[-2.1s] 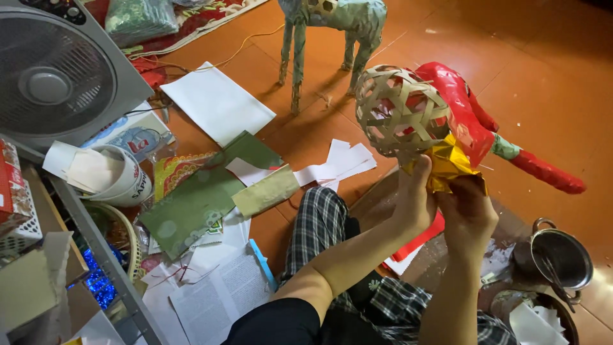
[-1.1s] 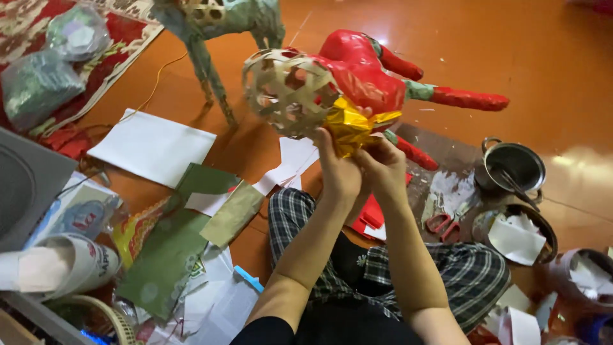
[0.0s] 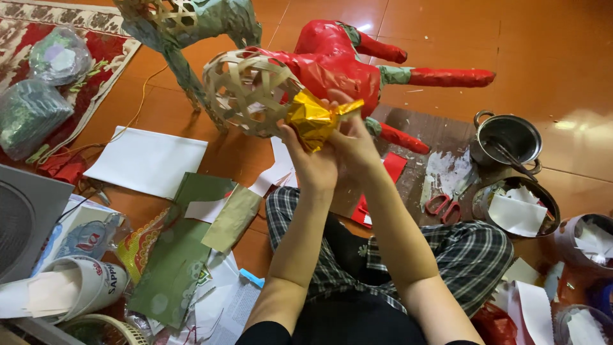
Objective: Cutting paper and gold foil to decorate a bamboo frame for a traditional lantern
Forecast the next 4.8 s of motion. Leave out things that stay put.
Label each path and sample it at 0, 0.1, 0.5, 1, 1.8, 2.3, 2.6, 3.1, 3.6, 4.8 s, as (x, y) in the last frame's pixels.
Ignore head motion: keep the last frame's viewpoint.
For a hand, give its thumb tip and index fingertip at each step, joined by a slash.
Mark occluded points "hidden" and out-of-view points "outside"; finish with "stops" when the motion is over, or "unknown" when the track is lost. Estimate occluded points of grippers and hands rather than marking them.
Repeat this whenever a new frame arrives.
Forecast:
red paper-covered bamboo horse frame: (314, 79) (308, 79) (309, 81) (308, 80) (311, 81) (314, 77) (317, 71) (318, 63) (357, 36) (442, 19)
gold foil piece: (314, 119) (306, 119) (303, 116) (306, 118) (310, 118) (314, 118) (318, 117) (328, 103) (325, 14) (424, 54)
left hand: (283, 130)/(298, 108) (275, 125)/(292, 102) (271, 118)/(286, 103) (273, 121)/(295, 110) (280, 119)/(299, 109) (286, 119)/(305, 108) (289, 117)/(310, 106) (307, 110)/(333, 92) outside (429, 30)/(439, 22)
right hand: (316, 130)/(331, 91) (324, 126)/(352, 77) (330, 124)/(336, 107) (336, 114)/(335, 98) (333, 116)/(337, 119) (331, 136)/(332, 127) (340, 124)/(337, 74) (342, 95)/(346, 59) (381, 81)/(388, 43) (388, 91)/(396, 90)

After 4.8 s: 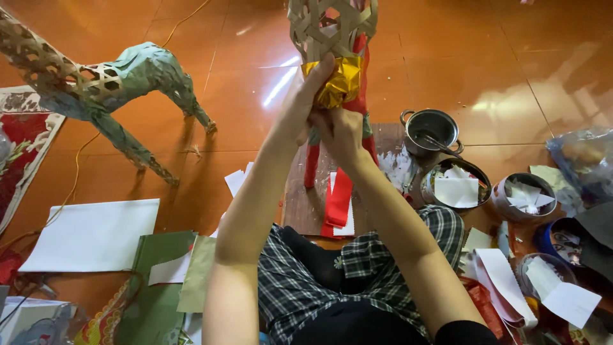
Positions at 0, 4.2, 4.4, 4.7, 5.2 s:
red paper-covered bamboo horse frame: (340, 53) hidden (342, 124) (342, 124) (324, 140)
gold foil piece: (334, 81) (359, 123) stops
left hand: (329, 62)/(338, 55) (321, 145)/(320, 121) (308, 205)/(309, 194) (312, 224)/(308, 214) (311, 196)/(312, 194)

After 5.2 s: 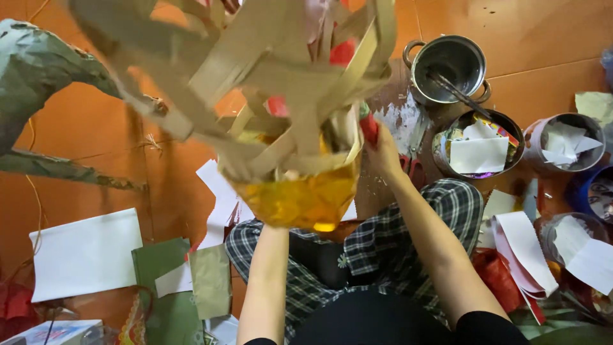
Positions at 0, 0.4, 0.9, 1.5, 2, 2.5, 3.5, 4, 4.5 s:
red paper-covered bamboo horse frame: (283, 91) (314, 76) (219, 20) stops
stack of red-and-white paper strips: (314, 196) (314, 196) (310, 165) (284, 160) (304, 170) (318, 170) (258, 167) (247, 164) (288, 265)
thin glue brush: (460, 96) (460, 96) (460, 96) (460, 96) (460, 96) (436, 71) (295, 166) (292, 190) (301, 203)
serrated red-and-white paper strip: hidden hidden hidden hidden (334, 175) (322, 178) (329, 161) (321, 161) (322, 157)
left hand: (290, 144)/(292, 140) (296, 160)/(284, 155) (316, 188)/(317, 180) (336, 189)/(334, 177) (329, 179)/(326, 175) (313, 177)/(313, 176) (329, 180)/(326, 174) (322, 181)/(323, 182) (318, 173)/(318, 177)
right hand: (360, 142)/(368, 118) (378, 151)/(383, 142) (341, 197)/(339, 182) (350, 170)/(351, 169) (378, 137)/(383, 130) (447, 81)/(446, 79) (350, 184)/(340, 168) (344, 209)/(335, 196) (349, 227)/(342, 215)

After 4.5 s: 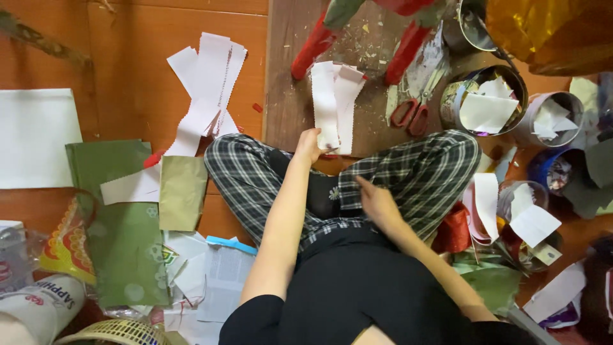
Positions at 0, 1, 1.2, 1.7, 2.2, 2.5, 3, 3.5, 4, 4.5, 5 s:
red paper-covered bamboo horse frame: (393, 11) (393, 11) (393, 11) (393, 11) (393, 11) (393, 11) outside outside outside outside outside
thin glue brush: (345, 169) (350, 105) (451, 102) (537, 72) stops
serrated red-and-white paper strip: (325, 105) (324, 98) (328, 101) (338, 118) (363, 81) (435, 19) outside outside outside outside outside
left hand: (320, 124)/(315, 127) (330, 117)/(324, 113) (330, 124)/(332, 107) (335, 127)/(334, 94) (315, 110)/(322, 81) (415, 71)/(411, 2) outside outside unknown
right hand: (362, 192)/(354, 177) (359, 133)/(353, 110) (432, 131)/(438, 113) (425, 75)/(413, 88) (437, 52)/(382, 70) (546, 30)/(512, 22) outside unknown

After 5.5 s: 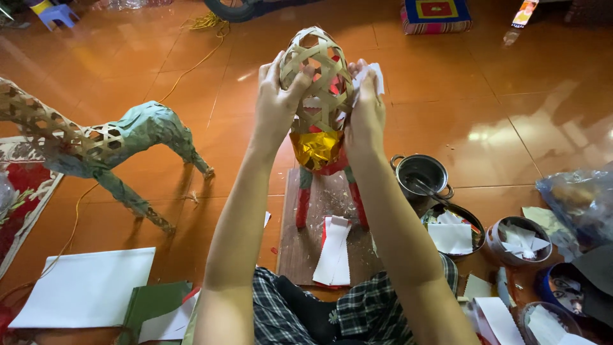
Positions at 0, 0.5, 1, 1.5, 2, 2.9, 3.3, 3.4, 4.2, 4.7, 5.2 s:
red paper-covered bamboo horse frame: (319, 103) (320, 107) (317, 109) (320, 125) (327, 134) (303, 153) stops
stack of red-and-white paper strips: (333, 251) (333, 251) (333, 251) (333, 251) (333, 251) (354, 255) (351, 251) (346, 250) (316, 245) (305, 226) (305, 226)
thin glue brush: (433, 193) (433, 193) (433, 193) (433, 193) (433, 193) (437, 195) (405, 226) (403, 231) (325, 252) (325, 295) (338, 297)
serrated red-and-white paper strip: (370, 81) (360, 88) (350, 95) hidden hidden (346, 117) (346, 117) (346, 117) hidden hidden hidden
serrated red-and-white paper strip: hidden hidden hidden hidden hidden (333, 262) (325, 260) (320, 258) (325, 271) (324, 264) (323, 265)
left hand: (311, 71)/(289, 54) (311, 72)/(285, 55) (282, 79)/(293, 74) (276, 73)/(286, 77) (293, 230)/(293, 233) (330, 280)/(320, 274) (323, 275)/(324, 269) (321, 271)/(317, 267) (327, 285)/(325, 282) (321, 278)/(324, 283) (319, 275)/(323, 279)
right hand: (372, 72)/(357, 60) (337, 71)/(353, 46) (354, 90)/(386, 42) (355, 69)/(352, 68) (391, 213)/(392, 215) (433, 218)/(434, 219) (411, 223)/(405, 222) (412, 223)/(407, 221) (344, 270)/(340, 264) (352, 322)/(347, 312) (358, 314)/(354, 307)

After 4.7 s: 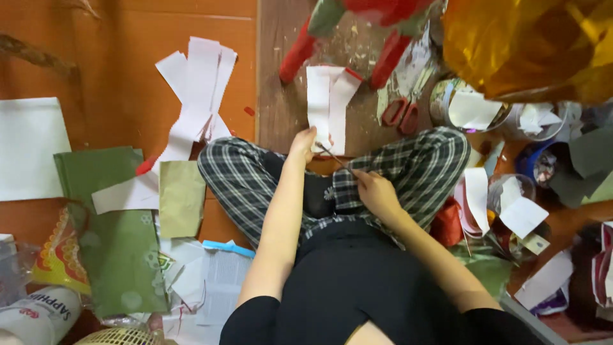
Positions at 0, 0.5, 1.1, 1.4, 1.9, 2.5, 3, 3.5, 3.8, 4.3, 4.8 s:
red paper-covered bamboo horse frame: (393, 14) (393, 14) (393, 14) (393, 14) (393, 14) (393, 14) (393, 14) outside outside outside outside
thin glue brush: (334, 158) (354, 165) (341, 88) (322, 82) (351, 138) (471, 57) (544, 86) stops
serrated red-and-white paper strip: (319, 107) (319, 109) (317, 107) (313, 103) (325, 92) (334, 123) (357, 119) (383, 53) outside outside outside
left hand: (316, 125)/(318, 127) (315, 122)/(317, 124) (314, 120)/(314, 123) (316, 118)/(310, 122) (319, 84)/(321, 88) (334, 122)/(331, 100) (317, 133)/(332, 106) (304, 54)/(334, 4) outside outside outside
right hand: (361, 181)/(355, 170) (371, 178)/(364, 168) (346, 113)/(341, 103) (334, 109)/(328, 97) (371, 169)/(368, 159) (456, 76)/(459, 68) (398, 72)/(366, 70) (449, 41)/(385, 40) outside/(529, 22) outside/(514, 1) outside

